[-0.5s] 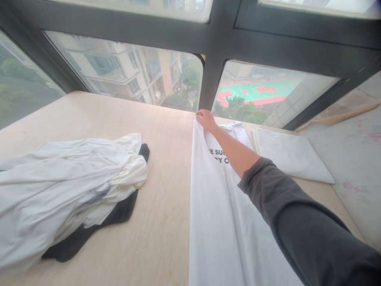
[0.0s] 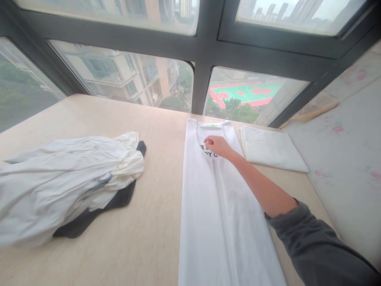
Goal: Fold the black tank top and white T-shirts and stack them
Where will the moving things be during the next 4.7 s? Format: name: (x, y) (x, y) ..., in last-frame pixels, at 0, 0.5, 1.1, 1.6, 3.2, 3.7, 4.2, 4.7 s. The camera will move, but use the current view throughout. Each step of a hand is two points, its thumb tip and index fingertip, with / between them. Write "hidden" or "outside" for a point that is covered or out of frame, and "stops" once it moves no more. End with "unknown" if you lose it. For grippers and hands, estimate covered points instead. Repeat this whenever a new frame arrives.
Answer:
white sleeveless top with black lettering: (221, 207) (221, 222) (229, 222) (232, 226) outside (224, 215) (224, 214) (221, 211)
right hand: (207, 145)/(203, 144) (213, 157)/(208, 153) outside outside outside (258, 195)/(253, 182) (256, 196)/(249, 184) (232, 212)/(228, 194)

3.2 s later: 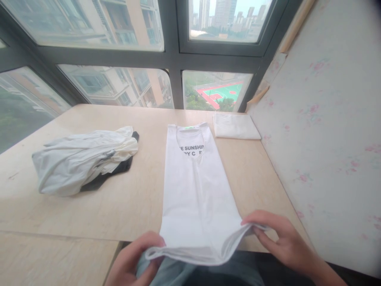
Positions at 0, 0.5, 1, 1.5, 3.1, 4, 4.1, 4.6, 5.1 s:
white sleeveless top with black lettering: (196, 191) (194, 170) (194, 169) (194, 169) (199, 206) (196, 170) (196, 170) (194, 169) (199, 181)
right hand: (254, 226)/(242, 221) (217, 154)/(215, 148) (217, 156)/(213, 149) (202, 169)/(199, 159) (255, 231)/(247, 225) (214, 150)/(211, 143) (206, 154)/(203, 147) (201, 156)/(202, 147) (208, 165)/(207, 155)

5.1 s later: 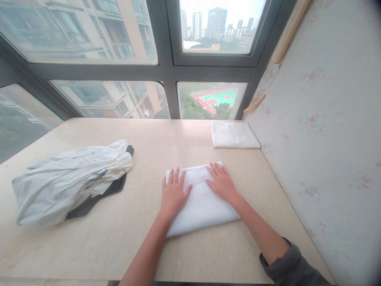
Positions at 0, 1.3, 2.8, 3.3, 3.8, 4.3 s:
white sleeveless top with black lettering: (199, 199) (220, 191) (234, 131) (235, 130) (234, 131) (231, 134)
left hand: (189, 185)/(185, 172) (193, 193)/(189, 185) (221, 150)/(218, 138) (216, 150)/(215, 137) (217, 151)/(218, 141) (214, 149)/(210, 145)
right hand: (208, 179)/(207, 168) (246, 182)/(244, 182) (235, 144)/(235, 138) (226, 148)/(219, 145) (232, 146)/(227, 143) (249, 147)/(247, 142)

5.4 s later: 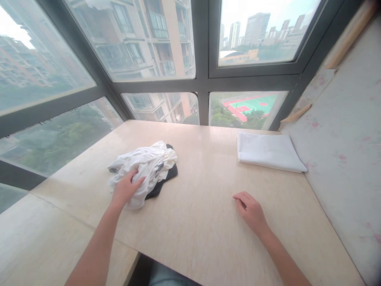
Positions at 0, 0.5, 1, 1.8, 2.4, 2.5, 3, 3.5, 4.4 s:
white T-shirt with cartoon mouse print: (137, 171) (141, 168) (186, 173) (195, 183) (207, 192) (205, 194) (204, 192) (206, 195) (208, 195)
left hand: (141, 179)/(138, 173) (123, 140)/(124, 140) (170, 120)/(175, 122) (182, 192)/(183, 187) (186, 187)/(186, 187) (194, 199)/(195, 197) (218, 210)/(222, 200) (205, 220)/(208, 220) (189, 191)/(193, 188)
right hand: (239, 200)/(233, 200) (239, 199)/(234, 200) (239, 199)/(233, 199) (218, 199)/(216, 194) (264, 190)/(256, 193) (263, 198)/(256, 198) (248, 229)/(246, 227) (257, 222)/(255, 219) (268, 169)/(260, 166)

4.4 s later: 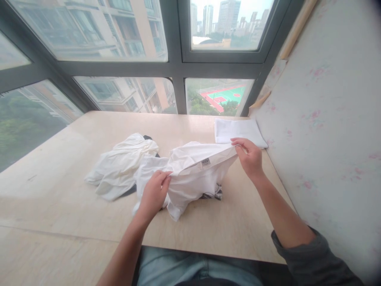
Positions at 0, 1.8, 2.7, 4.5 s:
white T-shirt with cartoon mouse print: (188, 175) (214, 162) (202, 167) (199, 170)
cream-white T-shirt: (119, 165) (119, 165) (120, 160) (106, 160)
black tank top: (130, 191) hidden (151, 164) (127, 172)
left hand: (170, 177)/(174, 174) outside/(42, 13) (148, 163)/(147, 155) (135, 204)/(136, 206)
right hand: (238, 147)/(231, 145) outside (217, 143)/(215, 138) (265, 197)/(263, 191)

